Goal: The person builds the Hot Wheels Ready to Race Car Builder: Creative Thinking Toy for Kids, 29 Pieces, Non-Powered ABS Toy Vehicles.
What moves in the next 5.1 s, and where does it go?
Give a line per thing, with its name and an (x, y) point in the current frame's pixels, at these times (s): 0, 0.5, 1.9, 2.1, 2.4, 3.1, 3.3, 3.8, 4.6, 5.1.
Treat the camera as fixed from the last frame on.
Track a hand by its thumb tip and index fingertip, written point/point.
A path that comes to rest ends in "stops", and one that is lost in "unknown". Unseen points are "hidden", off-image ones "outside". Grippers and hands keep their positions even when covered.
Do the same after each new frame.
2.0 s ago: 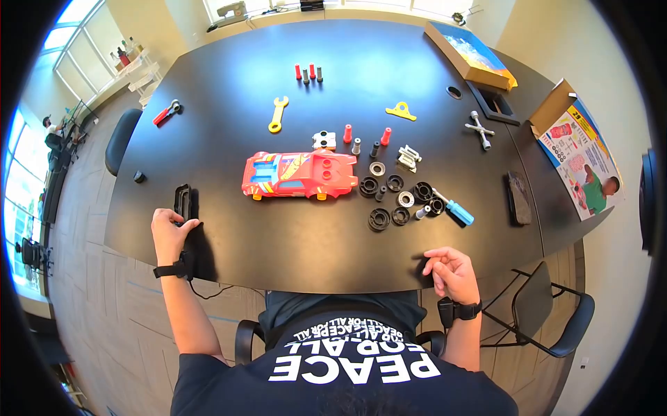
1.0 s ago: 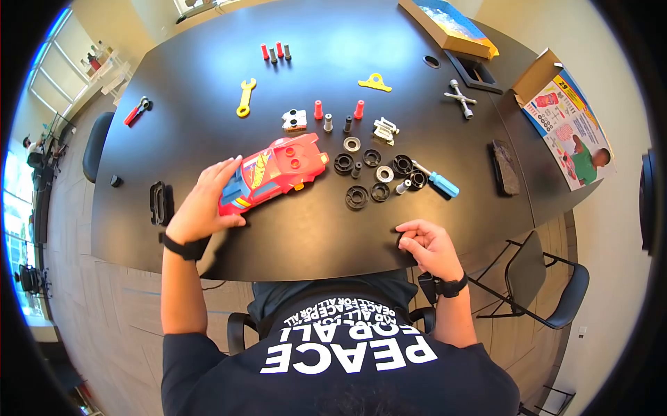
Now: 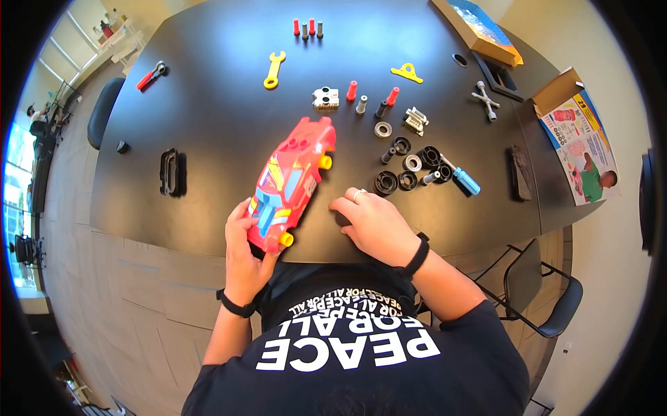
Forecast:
red toy car body: (290, 183) (295, 181) (293, 183) (293, 186) (299, 191) (303, 197) stops
small black wheel: (342, 216) (309, 231) (292, 244) (293, 246) (295, 248) (298, 254) stops
black wheel rim: (407, 181) (407, 181) (405, 190) (403, 201) (396, 216) (302, 255) (293, 258) (287, 257) (404, 197) (398, 200)
left hand: (281, 237)/(259, 217) (304, 234)/(272, 221) (324, 248)/(284, 223) (324, 247)/(284, 215) (311, 241)/(280, 237) (309, 252)/(278, 238) (308, 247)/(279, 235) (307, 248)/(282, 235) (315, 262)/(282, 233) (314, 261)/(282, 233)
right hand: (346, 225)/(339, 206) (321, 222)/(303, 210) (402, 199)/(403, 176) (401, 210)/(403, 187) (395, 223)/(393, 208) (304, 250)/(299, 236) (298, 254)/(291, 244) (295, 247)/(287, 238) (408, 208)/(410, 199) (410, 169)/(408, 152)

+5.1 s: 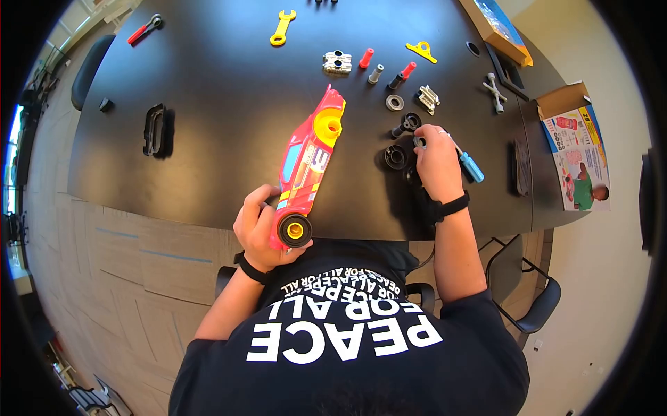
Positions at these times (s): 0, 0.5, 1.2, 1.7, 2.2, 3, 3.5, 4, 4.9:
small black wheel: (295, 230) (298, 229) (298, 231) (297, 231) (296, 230) (296, 229) (290, 231) (293, 229) (279, 225)
silver wheel rim: (420, 142) (336, 210) (293, 232) (292, 231) (293, 230) (298, 230) (290, 231) (295, 230) (277, 225)
gray toy bolt: (375, 74) (375, 74) (375, 74) (375, 74) (375, 74) (375, 74) (374, 73) (306, 227) (275, 226)
left hand: (317, 237)/(279, 202) (319, 231)/(281, 205) (313, 226)/(278, 204) (313, 226)/(278, 205) (315, 233)/(279, 202) (316, 235)/(278, 205) (316, 234)/(280, 206) (316, 227)/(282, 201) (305, 231)/(277, 186)
right hand: (419, 147)/(419, 129) (344, 226)/(337, 191) (303, 246)/(287, 214) (296, 247)/(284, 218) (296, 243)/(288, 214) (355, 100)/(370, 67) (369, 84)/(375, 61) (304, 236)/(296, 229) (435, 22)/(415, 28)

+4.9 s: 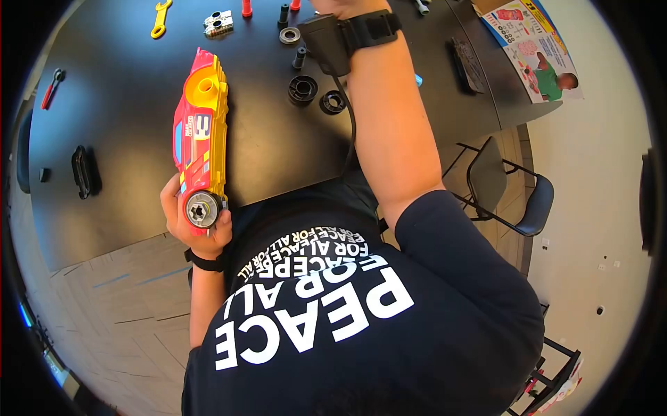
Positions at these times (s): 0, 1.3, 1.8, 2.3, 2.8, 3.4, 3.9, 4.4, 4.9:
red toy car body: (201, 135) (209, 134) (205, 134) (209, 137) (222, 145) (231, 151) (216, 143) (213, 137) (209, 136)
small black wheel: (203, 209) (223, 207) (220, 207) (220, 211) (223, 221) (224, 233) (191, 221) (190, 206) (194, 205)
black wheel rim: (332, 102) (332, 102) (332, 102) (332, 102) (332, 102) (332, 102) (333, 103) (237, 76) (241, 71)
silver wheel rim: (201, 210) (224, 206) (221, 206) (220, 210) (223, 222) (225, 234) (192, 222) (191, 207) (194, 206)
gray toy bolt: (198, 212) (223, 207) (203, 212) (220, 211) (223, 223) (225, 236) (192, 224) (191, 208) (194, 207)
large black wheel: (302, 89) (302, 89) (302, 89) (302, 89) (303, 87) (253, 107) (244, 109) (244, 94) (237, 92)
left hand: (228, 205)/(189, 170) (237, 197)/(200, 186) (226, 195)/(198, 182) (240, 205)/(199, 181) (228, 211)/(200, 188) (235, 211)/(200, 210) (221, 218)/(185, 196) (214, 202)/(180, 185) (212, 201)/(179, 190)
right hand: outside (215, 207)/(249, 203) (213, 219)/(199, 205) (298, 101)/(304, 61) (299, 106)/(290, 63) (264, 120)/(261, 45) (333, 116)/(327, 78) (254, 95)/(238, 61) (249, 89)/(230, 49)

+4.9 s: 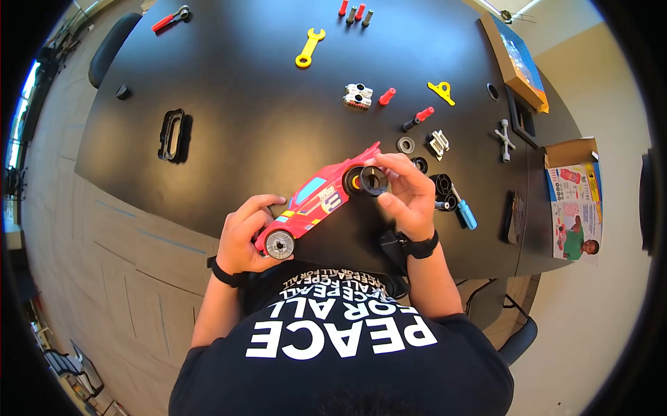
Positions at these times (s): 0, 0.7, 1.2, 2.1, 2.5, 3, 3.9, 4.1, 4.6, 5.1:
red toy car body: (318, 201) (317, 199) (315, 196) (305, 193) (313, 187) (305, 195) (306, 193) (303, 194) (299, 190) (296, 187)
small black wheel: (279, 244) (279, 246) (279, 245) (268, 236) (259, 230) (246, 220) (238, 210) (238, 209) (236, 205) (234, 203)
black wheel rim: (374, 180) (360, 180) (355, 176) (343, 174) (340, 177) (339, 182) (337, 189) stops
silver wheel rim: (279, 245) (279, 247) (279, 246) (267, 237) (259, 231) (246, 221) (238, 211) (238, 209) (236, 206) (234, 205)
gray toy bolt: (279, 246) (279, 248) (279, 247) (267, 237) (259, 231) (246, 222) (236, 212) (236, 210) (235, 206) (233, 204)
large black wheel: (355, 182) (358, 181) (354, 177) (341, 172) (340, 178) (339, 184) (337, 190) stops
black toy bolt: (403, 174) (403, 174) (403, 174) (403, 174) (403, 174) (403, 174) (403, 174) (403, 174) (389, 203) (337, 186)
left hand: (296, 250)/(272, 226) (294, 249)/(270, 226) (296, 251)/(271, 226) (280, 240)/(270, 212) (319, 219)/(315, 173) (330, 189)/(333, 161) (335, 198)/(334, 170) (336, 198)/(334, 171) (333, 198)/(332, 168) (331, 199)/(331, 168)
right hand: (373, 197)/(375, 158) (355, 198)/(362, 183) (357, 194)/(358, 182) (353, 207)/(346, 182) (346, 215)/(336, 180) (348, 223)/(337, 187) (457, 209)/(471, 195) (406, 213)/(417, 189) (387, 206)/(372, 192) (383, 180)/(372, 170)

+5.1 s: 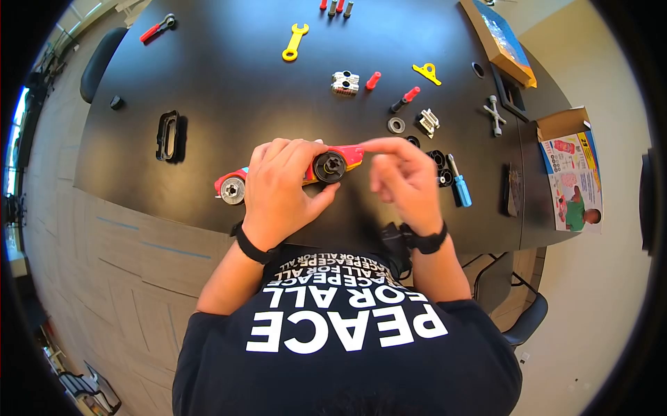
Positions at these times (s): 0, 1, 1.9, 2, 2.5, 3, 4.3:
red toy car body: (292, 170) (312, 176) (304, 182) (307, 182) (304, 181) (307, 182) (326, 174)
small black wheel: (232, 190) (248, 187) (248, 188) (249, 189) (246, 187) (247, 189) (256, 180)
black wheel rim: (329, 167) (346, 179) hidden hidden hidden hidden (348, 191)
silver wheel rim: (232, 191) (248, 188) (248, 189) (249, 190) (246, 188) (247, 190) (254, 181)
gray toy bolt: (231, 191) (247, 188) (247, 189) (248, 190) (245, 188) (246, 190) (253, 182)
large black wheel: (329, 167) (345, 179) hidden hidden hidden hidden (347, 189)
black toy bolt: (331, 165) (348, 178) hidden hidden hidden hidden hidden
blue-handled toy screwdriver: (461, 187) (442, 179) (367, 174) (378, 164) (360, 170) (364, 165) (432, 202)
left hand: (326, 179)/(323, 148) (360, 201)/(350, 145) (356, 179)/(359, 148) (353, 178)/(357, 143) (343, 185)/(352, 150) (352, 186)/(359, 154) (337, 184)/(359, 153)
right hand: (375, 154)/(363, 146) (457, 187)/(466, 169) (358, 189)/(349, 154) (359, 174)/(355, 141) (346, 193)/(345, 157) (351, 187)/(349, 156) (444, 198)/(428, 185)

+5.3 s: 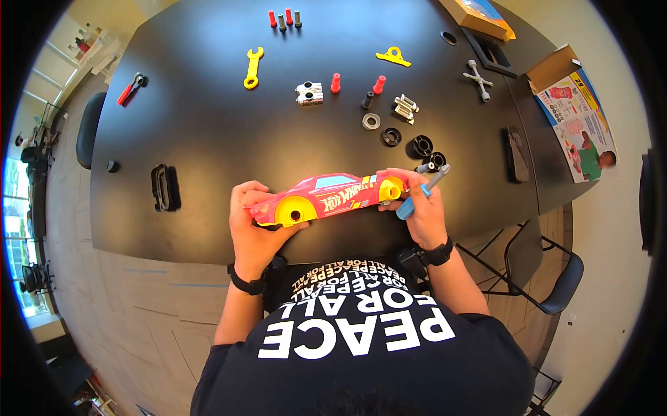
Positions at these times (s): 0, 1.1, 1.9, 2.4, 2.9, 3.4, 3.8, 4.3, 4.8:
red toy car body: (326, 199) (330, 194) (338, 208) (339, 205) (330, 196) (331, 194) stops
blue-handled toy screwdriver: (417, 198) (461, 167) (416, 199) (425, 184) (377, 242) (344, 255) (430, 200) (431, 177) (442, 151)
small black wheel: (436, 161) (441, 160) (402, 183) (400, 231) (400, 231) (397, 203) (393, 180) (388, 166) (389, 167)
left hand: (300, 218)/(274, 196) (290, 225)/(272, 196) (301, 247)/(282, 229) (301, 244)/(279, 226) (294, 235)/(272, 215) (300, 233)/(277, 214) stops
right hand: (414, 170)/(386, 167) (436, 167)/(447, 146) (403, 204)/(399, 160) (390, 186)/(398, 168) (365, 252)/(350, 226) (346, 253)/(329, 249) (388, 198)/(404, 161) (395, 173)/(405, 134) (424, 159)/(421, 129)

